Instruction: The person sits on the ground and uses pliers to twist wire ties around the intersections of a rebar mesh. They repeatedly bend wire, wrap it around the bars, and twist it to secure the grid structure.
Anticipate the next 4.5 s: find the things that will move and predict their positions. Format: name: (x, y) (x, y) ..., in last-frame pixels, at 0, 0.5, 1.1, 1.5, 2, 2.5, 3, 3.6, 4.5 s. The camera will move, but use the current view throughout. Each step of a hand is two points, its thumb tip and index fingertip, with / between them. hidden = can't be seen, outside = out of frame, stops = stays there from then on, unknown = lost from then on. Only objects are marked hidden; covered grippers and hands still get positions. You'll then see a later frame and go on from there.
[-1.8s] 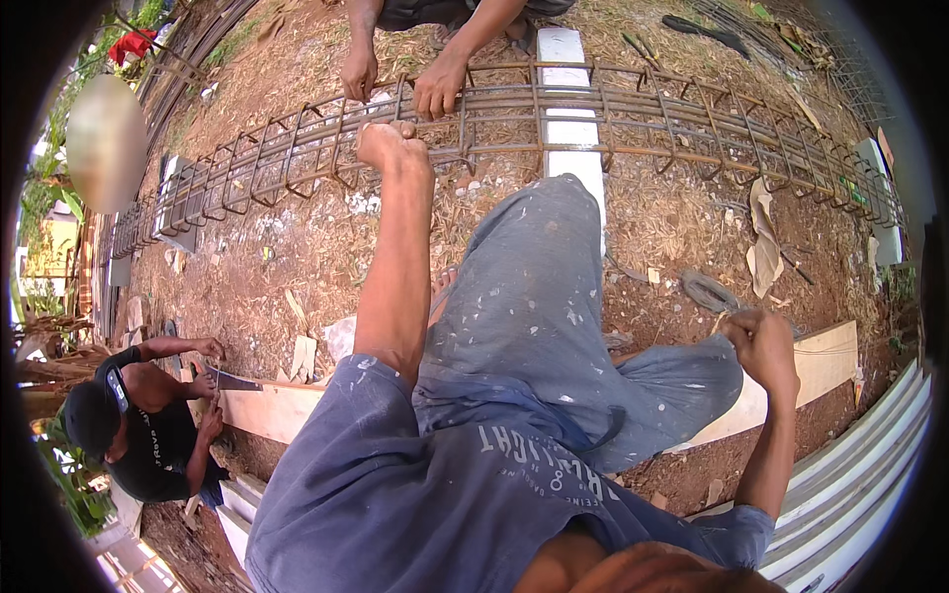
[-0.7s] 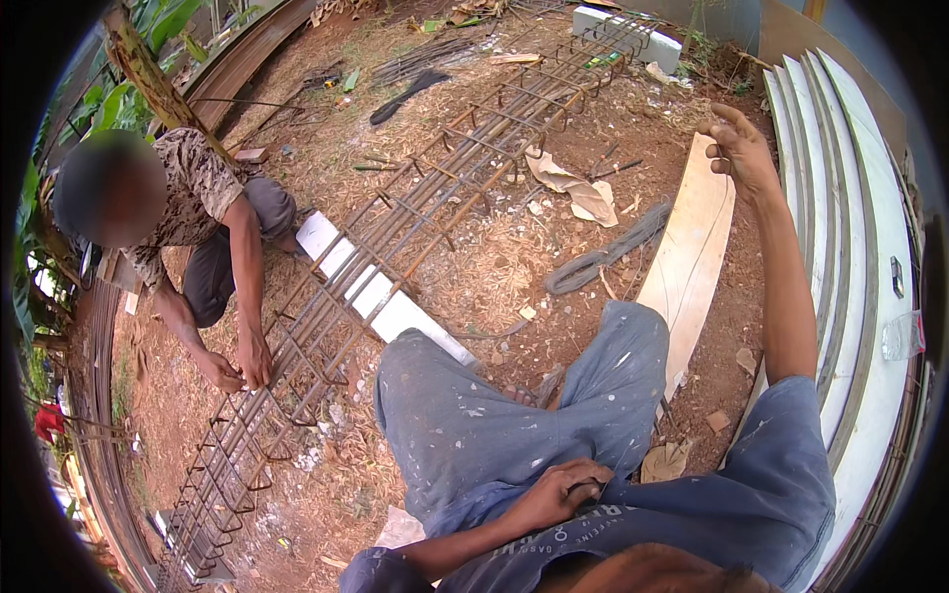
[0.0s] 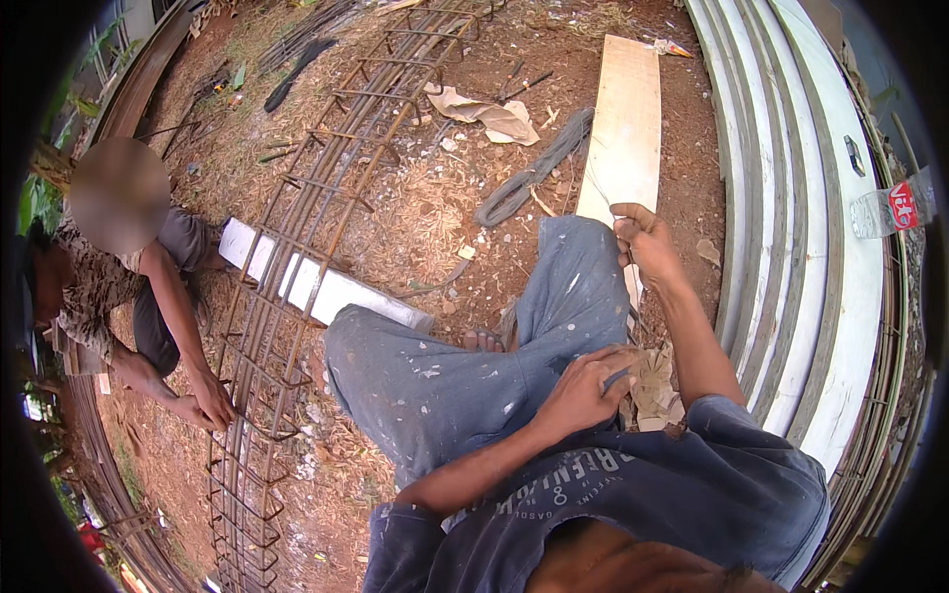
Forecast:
length of thin tie wire: (620, 245) (569, 242) (604, 252) (641, 266) (640, 243) (635, 183) (648, 256) (653, 254) (619, 218)
left hand: (627, 374)/(638, 353) (485, 148)/(494, 150) (528, 135)/(556, 142) (598, 168)/(605, 203) (568, 138)/(574, 163) (480, 108)/(489, 136) (362, 110)/(362, 130) (272, 159)/(283, 178) (223, 360)/(234, 370)
right hand: (616, 225)/(609, 214) (624, 282)/(619, 273) (651, 290)/(642, 291) (694, 308)/(685, 303) (701, 304)/(695, 296) (725, 244)/(724, 245) (712, 273)/(699, 271) (719, 257)/(703, 260) (652, 202)/(647, 194)

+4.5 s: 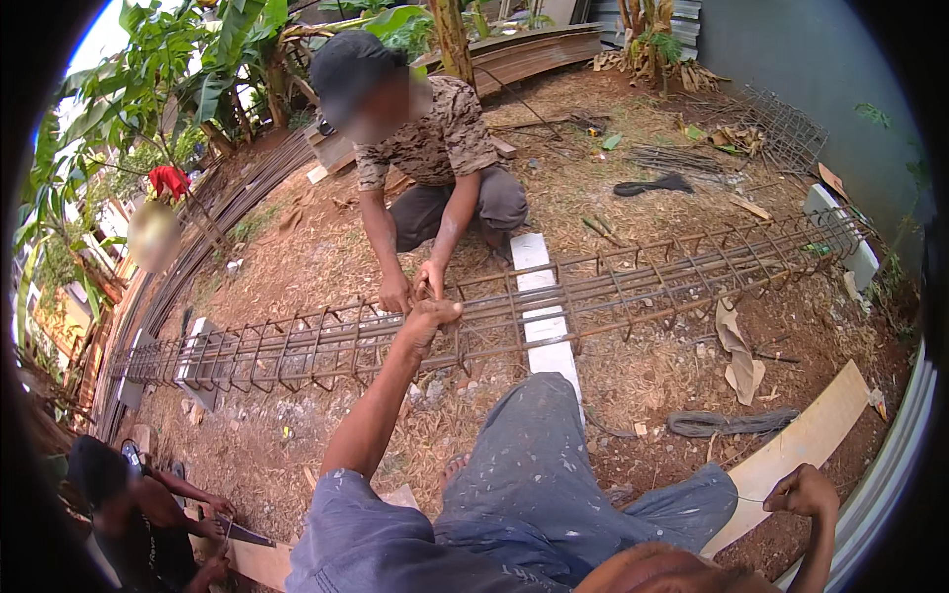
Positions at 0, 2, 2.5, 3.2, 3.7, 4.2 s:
length of thin tie wire: (746, 500) hidden hidden (613, 403) (534, 422) (429, 368)
left hand: (457, 303)/(454, 317) (495, 388)/(519, 398) (577, 392)/(584, 403) (540, 424)/(541, 386) (480, 430)/(469, 432) (397, 379)/(391, 373)

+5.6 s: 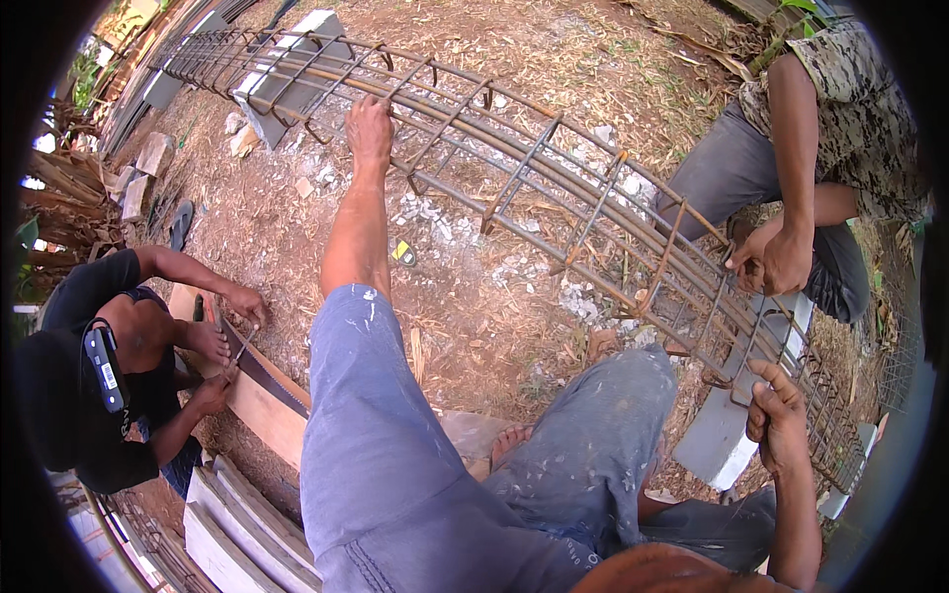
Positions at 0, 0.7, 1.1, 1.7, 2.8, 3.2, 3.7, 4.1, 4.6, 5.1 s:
length of thin tie wire: (741, 388) (704, 404) (621, 344) (590, 317) (571, 289) (557, 287) (554, 299) stops
left hand: (378, 103)/(376, 104) (366, 126)/(350, 114) (501, 180)/(490, 169) (489, 189)/(490, 172) (510, 197)/(504, 193) (505, 177)/(498, 174) (488, 150)/(478, 143) (503, 163)/(493, 161) (473, 184)/(478, 171) (492, 186)/(493, 171)
right hand: (756, 382)/(749, 365) (677, 316)/(660, 302) (597, 199)/(586, 181) (550, 179)/(535, 172) (542, 170)/(537, 163) (528, 167)/(524, 164) (523, 181)/(518, 173) (519, 176)/(518, 169) (526, 175)/(517, 167) (511, 174)/(516, 177)

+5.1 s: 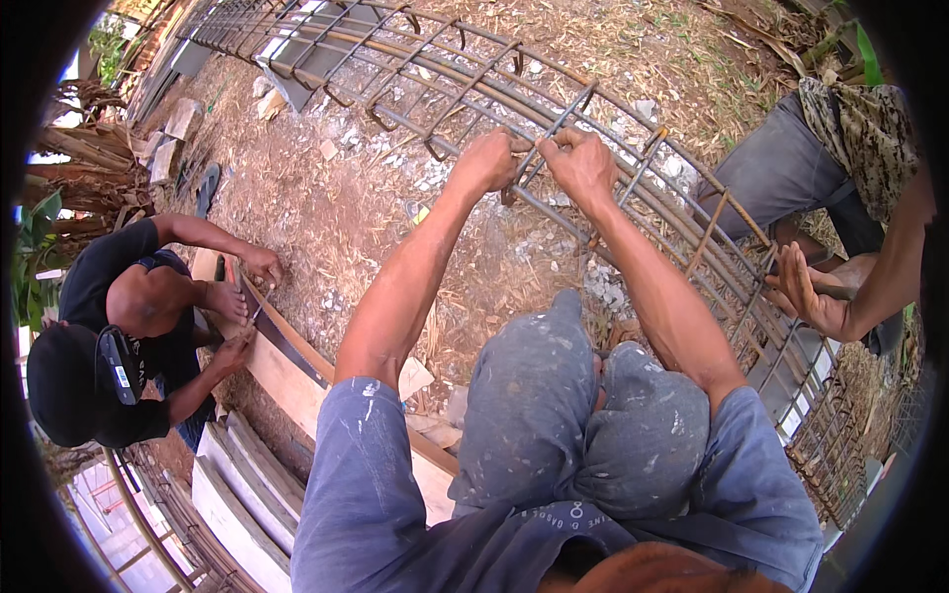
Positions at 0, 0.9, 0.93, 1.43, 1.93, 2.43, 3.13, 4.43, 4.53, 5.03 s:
long-handled steel pincer pliers: hidden hidden hidden (699, 520) (699, 520) (699, 520) (653, 587) (618, 536) (598, 562) (726, 440)
length of thin tie wire: (583, 282) (526, 344) (525, 349) (516, 347) (543, 337) (540, 310) (402, 419) outside outside (559, 521)
left hand: (524, 156)/(526, 141) (513, 177)/(513, 166) (513, 180)/(514, 167) (545, 185)/(555, 165) (549, 177)/(562, 170) (521, 166)/(541, 163) (451, 194)/(458, 183) outside outside (558, 514)/(560, 512)
right hand: (543, 145)/(550, 148) (526, 208)/(526, 188) (529, 209)/(529, 189) (526, 179)/(525, 171) (597, 197)/(591, 196) (573, 282)/(555, 282) (646, 571)/(644, 577) (607, 583)/(611, 559) outside/(590, 588) (712, 425)/(679, 429)

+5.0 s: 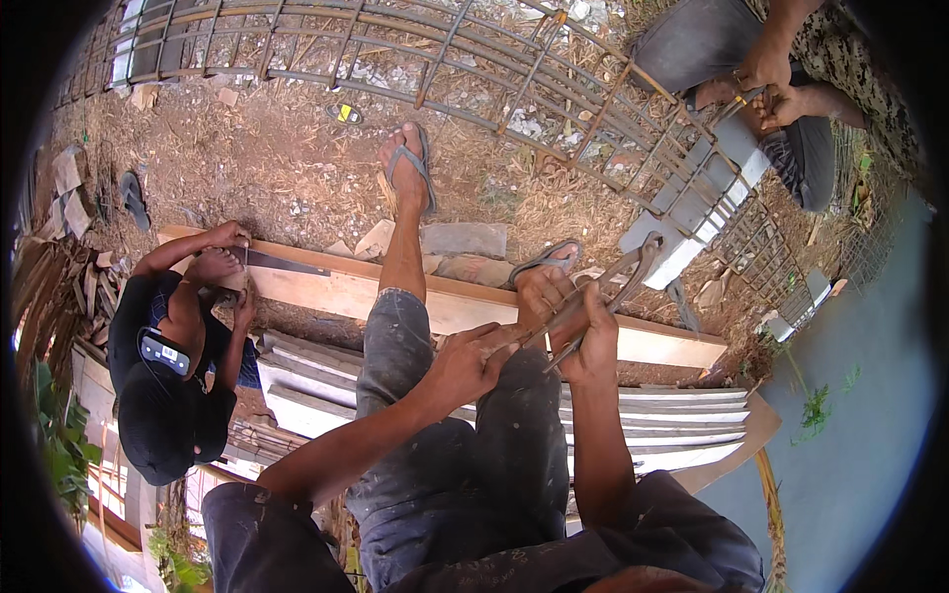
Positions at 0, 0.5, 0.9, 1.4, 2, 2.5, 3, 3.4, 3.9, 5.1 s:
long-handled steel pincer pliers: (601, 292) (491, 224) (480, 100) (500, 120) (512, 156) (524, 92) (513, 86) (557, 19) outside (505, 100)
length of thin tie wire: (512, 344) (462, 263) (454, 182) (448, 212) (495, 176) (486, 117) (463, 130) (467, 90) hidden hidden
left hand: (509, 342)/(512, 337) (457, 258)/(448, 249) (453, 162)/(460, 177) (454, 190)/(461, 205) (482, 146)/(504, 156) (485, 117)/(487, 115) (455, 123)/(461, 126) (459, 75)/(466, 85) outside/(504, 11) (465, 79)/(508, 99)
right hand: (593, 281)/(572, 281) (488, 269)/(505, 259) (466, 120)/(463, 123) (493, 123)/(495, 135) (486, 186)/(488, 185) (517, 91)/(516, 94) (503, 90)/(510, 93) (549, 56)/(552, 59) (507, 5)/(521, 5) (493, 97)/(498, 122)

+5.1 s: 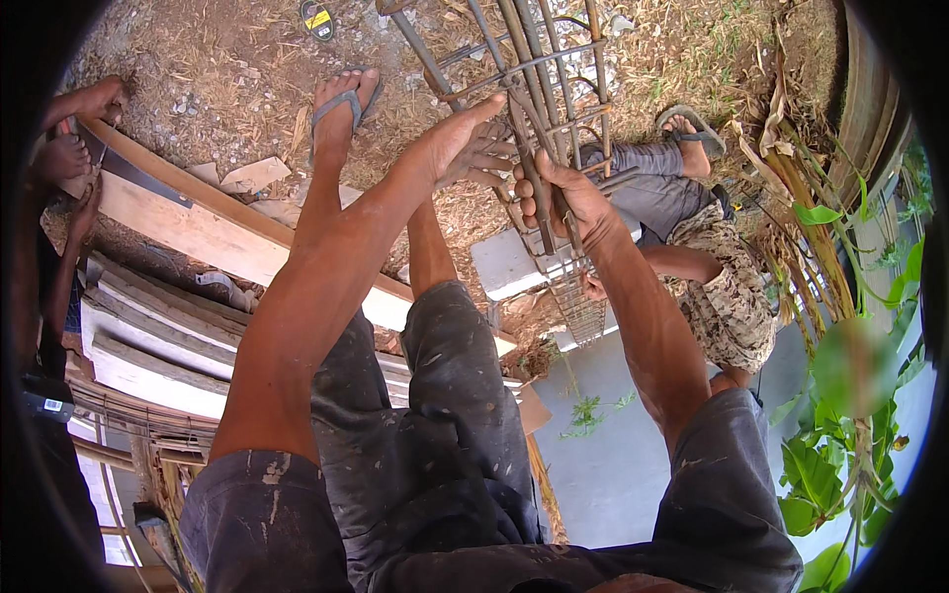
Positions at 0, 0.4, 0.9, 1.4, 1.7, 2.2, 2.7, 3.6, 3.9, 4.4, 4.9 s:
long-handled steel pincer pliers: (534, 160) (561, 157) (543, 153) (537, 157) (485, 144) (495, 156) (467, 147) (513, 157) (489, 157) (479, 271) (493, 74)
length of thin tie wire: hidden hidden hidden hidden hidden hidden hidden hidden hidden (401, 257) (396, 285)
left hand: (500, 99)/(506, 130) (540, 101)/(528, 112) (520, 109)/(534, 115) (442, 90)/(484, 55) (428, 56)/(487, 46) (431, 56)/(480, 47) (422, 65)/(473, 46) (515, 121)/(499, 123) (513, 124)/(477, 126) (439, 158)/(425, 149) (417, 212)/(415, 220)
right hand: (534, 158)/(511, 171) (554, 185)/(565, 174) (558, 164)/(537, 174) (530, 169)/(517, 192) (469, 167)/(441, 183) (483, 174)/(467, 189) (448, 165)/(428, 178) (495, 208)/(495, 216) (446, 195)/(437, 213) (470, 302)/(451, 296) (471, 161)/(497, 149)

